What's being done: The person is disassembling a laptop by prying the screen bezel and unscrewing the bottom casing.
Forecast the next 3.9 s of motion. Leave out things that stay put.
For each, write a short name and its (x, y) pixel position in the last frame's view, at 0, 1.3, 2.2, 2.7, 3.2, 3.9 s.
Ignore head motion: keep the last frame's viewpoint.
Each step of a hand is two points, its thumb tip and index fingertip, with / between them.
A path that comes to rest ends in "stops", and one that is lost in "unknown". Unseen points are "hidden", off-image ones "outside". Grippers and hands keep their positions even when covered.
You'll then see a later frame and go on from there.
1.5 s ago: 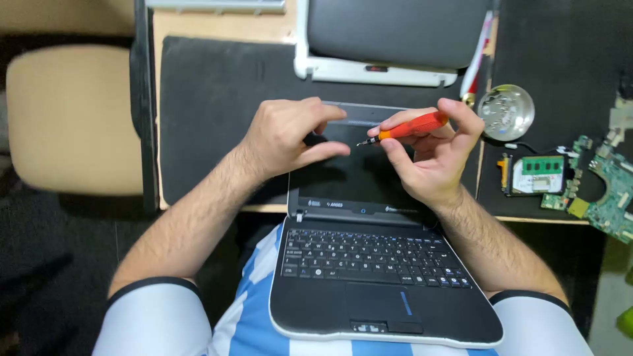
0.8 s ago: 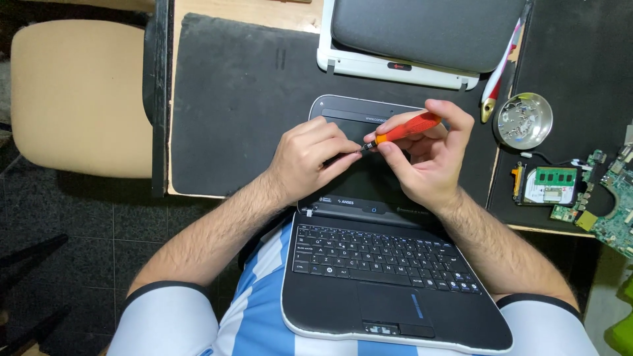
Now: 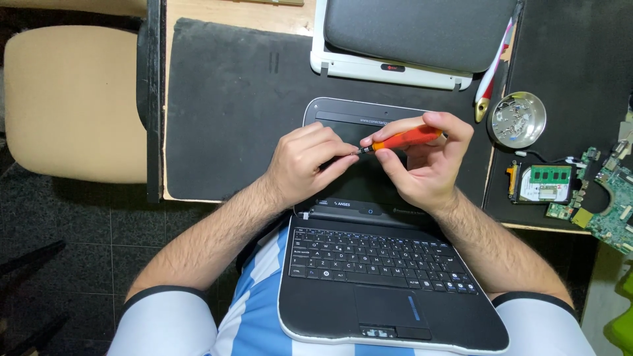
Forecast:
orange-handled screwdriver: (402, 139) (332, 204) (309, 214) hidden hidden hidden
left hand: (356, 153)/(356, 152) (300, 204)/(300, 212) (303, 206)/(299, 209) (303, 203)/(298, 210) (301, 204)/(295, 212) (311, 214)/(300, 208)
right hand: (378, 152)/(427, 113) (319, 210)/(319, 197) (314, 228)/(298, 224) (318, 217)/(326, 217) (313, 221)/(315, 216) (315, 222)/(322, 217)

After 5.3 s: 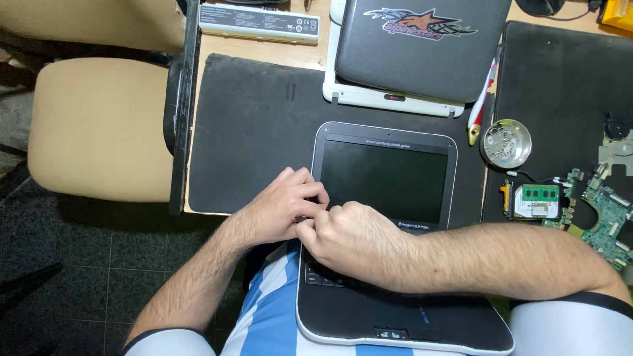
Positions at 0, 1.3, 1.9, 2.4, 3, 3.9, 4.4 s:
orange-handled screwdriver: hidden (411, 215) (544, 152) (542, 148) (566, 147) (574, 151) (589, 145)
left hand: (324, 226)/(312, 223) (328, 205)/(330, 206) (433, 223)/(440, 218) (432, 229)/(437, 231) (419, 226)/(437, 231) (508, 152)/(509, 145) (491, 147)/(491, 145)
right hand: (325, 230)/(325, 226) (402, 219)/(399, 215) (529, 138)/(534, 138) (535, 134)/(536, 136) (562, 133)/(556, 137) (553, 141)/(569, 145) (570, 134)/(585, 137)

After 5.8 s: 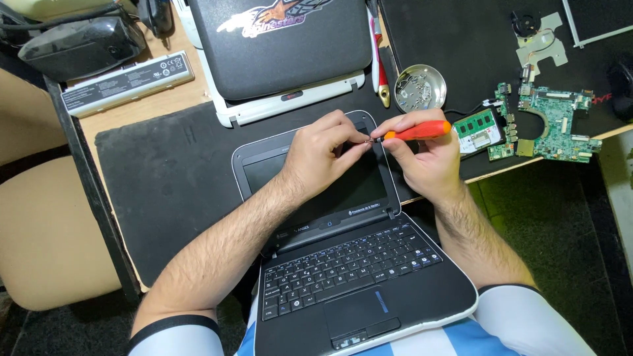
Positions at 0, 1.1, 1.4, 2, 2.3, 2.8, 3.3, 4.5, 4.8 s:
orange-handled screwdriver: (410, 133) (442, 169) (425, 198) (417, 201) (415, 202) (410, 204) (400, 214) hidden hidden
left hand: (367, 143)/(365, 140) (380, 183)/(368, 190) (377, 211)/(369, 211) (371, 220)/(368, 218) (371, 220)/(371, 216) (374, 216)/(378, 214) (371, 216)/(375, 214) (371, 216)/(371, 215) (371, 216)/(366, 217)
right hand: (382, 139)/(398, 130) (412, 173)/(429, 165) (400, 205)/(413, 195) (393, 209)/(404, 200) (394, 208)/(404, 201) (391, 212)/(395, 205) (396, 217)/(394, 207) (396, 216)/(405, 212) (401, 215)/(405, 215)

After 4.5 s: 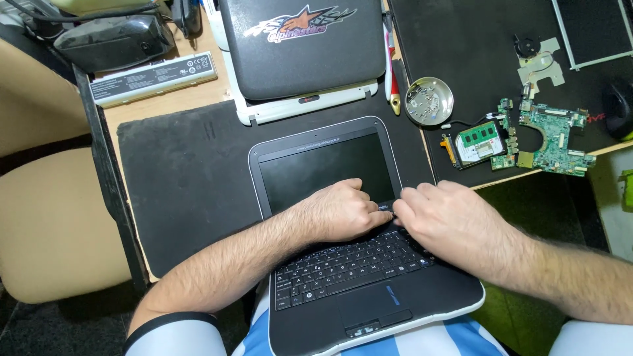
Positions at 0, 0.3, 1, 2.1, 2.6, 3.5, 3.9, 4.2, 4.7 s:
orange-handled screwdriver: hidden hidden hidden hidden hidden hidden (420, 146) (409, 134) (414, 147)
left hand: (378, 219)/(377, 218) (378, 219)/(373, 220) (378, 218)/(370, 220) (376, 217)/(372, 221) (374, 217)/(369, 221) (373, 218)/(372, 220) (365, 177)/(356, 191) (295, 152)/(295, 156) (254, 259)/(276, 253)
right hand: (403, 218)/(411, 215) (407, 218)/(411, 218) (407, 219)/(404, 219) (405, 215)/(406, 214) (407, 213)/(403, 213) (413, 214)/(407, 216) (429, 169)/(428, 164) (413, 167)/(405, 145) (451, 217)/(424, 211)

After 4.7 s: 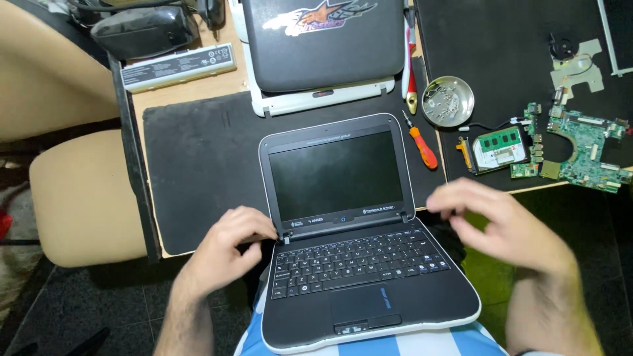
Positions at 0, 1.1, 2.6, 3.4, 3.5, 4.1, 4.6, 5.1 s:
black and white netbook: (350, 229) (340, 180) (332, 173) (327, 188) (319, 186) (306, 125) (353, 165) (339, 186)
orange-handled screwdriver: (421, 144) hidden (421, 145) (443, 192) (442, 188) (429, 173) (473, 139) (456, 145)
left hand: (254, 242)/(275, 239) (272, 226)/(260, 202) (327, 208)/(311, 142) (319, 183)/(292, 162) (300, 178)/(288, 159) (278, 175)/(258, 148) (264, 177)/(272, 151) (286, 208)/(268, 213)
right hand: (454, 219)/(426, 211) (404, 191)/(420, 158) (419, 156)/(421, 134) (415, 208)/(427, 206) (412, 202)/(425, 199) (390, 189)/(419, 175) (443, 136)/(461, 143) (413, 146)/(442, 148)

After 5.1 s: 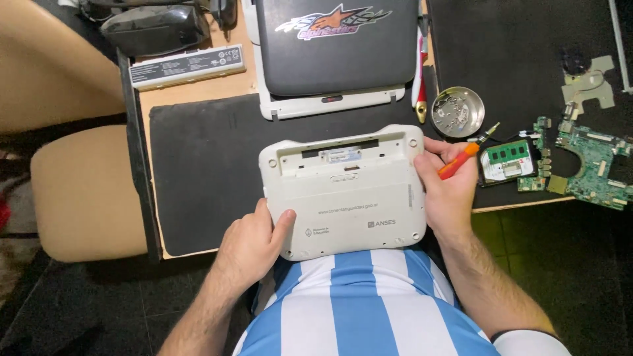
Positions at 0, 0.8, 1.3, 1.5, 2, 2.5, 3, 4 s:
orange-handled screwdriver: (465, 156) (483, 144) (500, 116) (502, 121) (483, 117) (494, 114) (401, 123) (405, 125)
left hand: (290, 213)/(272, 217) (301, 178)/(279, 186) (354, 147)/(348, 146) (354, 149)/(353, 142) (351, 150)/(351, 139) (352, 149)/(351, 141) (357, 143)/(352, 132) (362, 150)/(345, 136)
right hand: (421, 155)/(449, 158) (478, 151)/(477, 148) (483, 110)/(504, 103) (485, 106)/(496, 112) (469, 110)/(484, 112) (481, 105)/(497, 108) (386, 122)/(404, 115) (391, 122)/(412, 115)

